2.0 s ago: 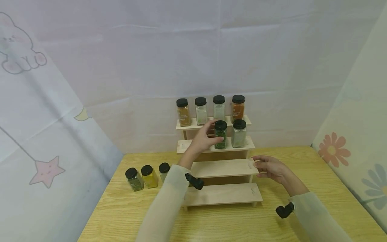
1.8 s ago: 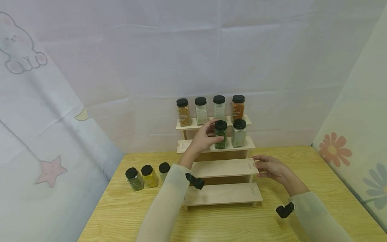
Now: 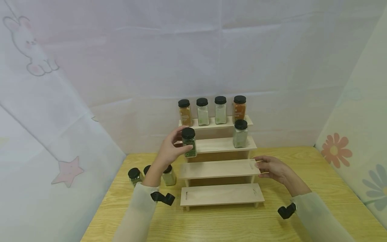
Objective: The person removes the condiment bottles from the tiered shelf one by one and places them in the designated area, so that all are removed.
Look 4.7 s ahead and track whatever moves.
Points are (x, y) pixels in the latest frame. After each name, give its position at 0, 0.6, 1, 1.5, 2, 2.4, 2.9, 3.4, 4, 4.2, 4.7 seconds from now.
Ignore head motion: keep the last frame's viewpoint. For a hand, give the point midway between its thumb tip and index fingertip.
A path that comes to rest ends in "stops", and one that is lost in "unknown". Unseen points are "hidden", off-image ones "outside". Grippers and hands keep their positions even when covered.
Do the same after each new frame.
dark green herb jar: (189, 143) (174, 147) (163, 151) (148, 160) (130, 172) (122, 179) (120, 183) (120, 186) stops
left hand: (186, 136) (170, 142) (158, 146) (141, 154) (122, 168) (115, 175) (113, 179) (113, 181) (115, 182) stops

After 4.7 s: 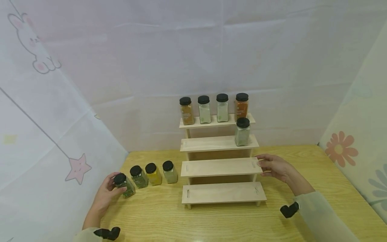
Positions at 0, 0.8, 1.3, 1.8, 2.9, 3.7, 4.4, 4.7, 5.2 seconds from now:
left hand: (118, 179) (119, 179) (117, 171) (126, 158) (161, 144) (182, 140) (197, 137) (203, 134) (214, 131)

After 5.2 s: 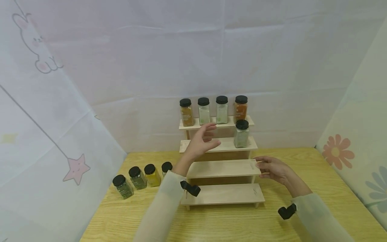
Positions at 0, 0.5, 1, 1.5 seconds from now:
left hand: (213, 132) (223, 131) (230, 130) (235, 129)

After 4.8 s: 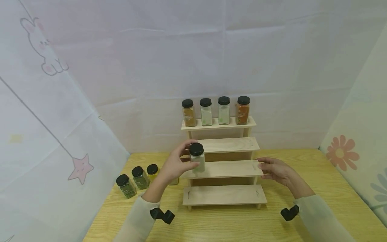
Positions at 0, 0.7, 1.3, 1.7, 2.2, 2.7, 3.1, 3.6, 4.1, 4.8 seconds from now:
grayish white spice jar: (197, 157) (186, 165) (176, 170) (173, 175) (170, 179) (169, 184) (169, 186) (169, 189) stops
left hand: (194, 152) (182, 160) (172, 165) (168, 170) (165, 174) (165, 178) (165, 181) (164, 184) (165, 186) (166, 187)

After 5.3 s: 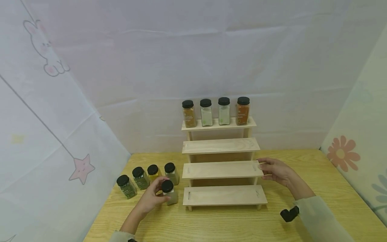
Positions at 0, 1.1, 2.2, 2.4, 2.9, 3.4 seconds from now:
left hand: (165, 188) (168, 170) (181, 135) (180, 128) (177, 116) (178, 109)

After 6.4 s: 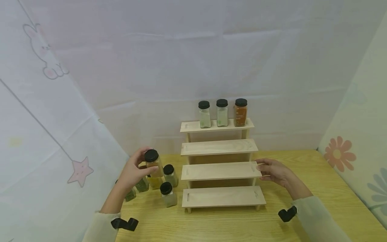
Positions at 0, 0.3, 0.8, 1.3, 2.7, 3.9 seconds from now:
golden brown spice jar: (154, 164) (151, 171) (147, 179) (148, 185) (152, 195) (152, 195)
left hand: (151, 158) (146, 165) (143, 174) (144, 180) (148, 191) (157, 157)

